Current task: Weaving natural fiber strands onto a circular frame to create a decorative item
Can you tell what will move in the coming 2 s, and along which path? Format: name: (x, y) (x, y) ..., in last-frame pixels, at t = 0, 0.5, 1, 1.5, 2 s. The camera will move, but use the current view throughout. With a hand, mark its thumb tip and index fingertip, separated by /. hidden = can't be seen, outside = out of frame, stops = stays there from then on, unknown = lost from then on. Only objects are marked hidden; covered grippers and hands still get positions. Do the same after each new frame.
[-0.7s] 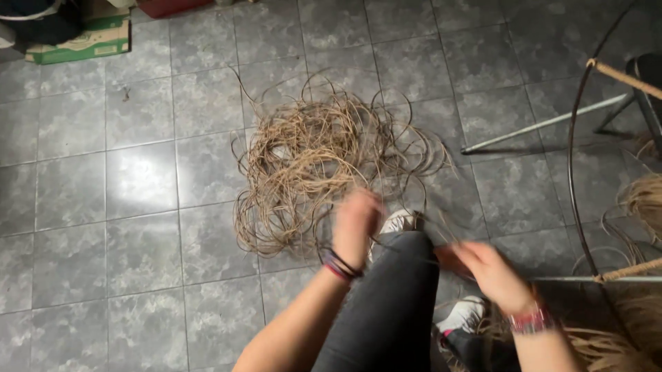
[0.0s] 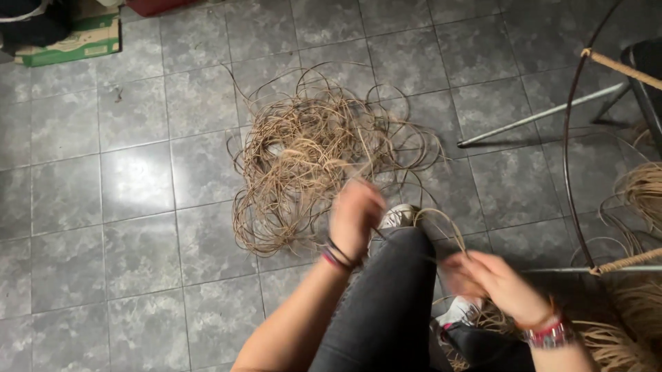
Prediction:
long tan fiber strand: (445, 222) (436, 246) (481, 249) (513, 273) (558, 342)
left hand: (373, 199)/(377, 212) (385, 195)/(396, 185) (470, 276)/(473, 303) (525, 273)/(548, 279) (544, 351)/(536, 356)
right hand: (462, 257)/(443, 266) (467, 272)/(460, 295) (492, 263)/(466, 254) (514, 344)/(496, 354) (572, 345)/(537, 319)

